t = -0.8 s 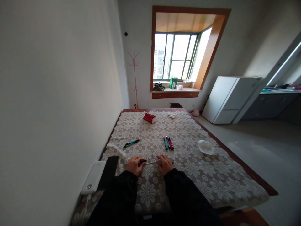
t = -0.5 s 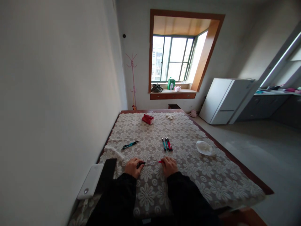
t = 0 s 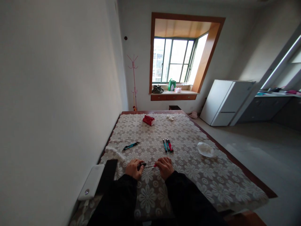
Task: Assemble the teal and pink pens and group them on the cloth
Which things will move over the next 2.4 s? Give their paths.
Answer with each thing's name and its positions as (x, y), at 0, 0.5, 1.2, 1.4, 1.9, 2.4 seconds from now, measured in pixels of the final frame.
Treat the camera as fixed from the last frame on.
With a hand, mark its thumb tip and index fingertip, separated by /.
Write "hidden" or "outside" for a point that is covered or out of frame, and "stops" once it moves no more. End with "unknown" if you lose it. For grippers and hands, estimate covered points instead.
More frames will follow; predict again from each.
left hand: (142, 166)/(144, 162) (140, 168)/(143, 163) (136, 167)/(141, 164) (138, 167)/(141, 163) (143, 166)/(143, 165) (143, 165)/(144, 165)

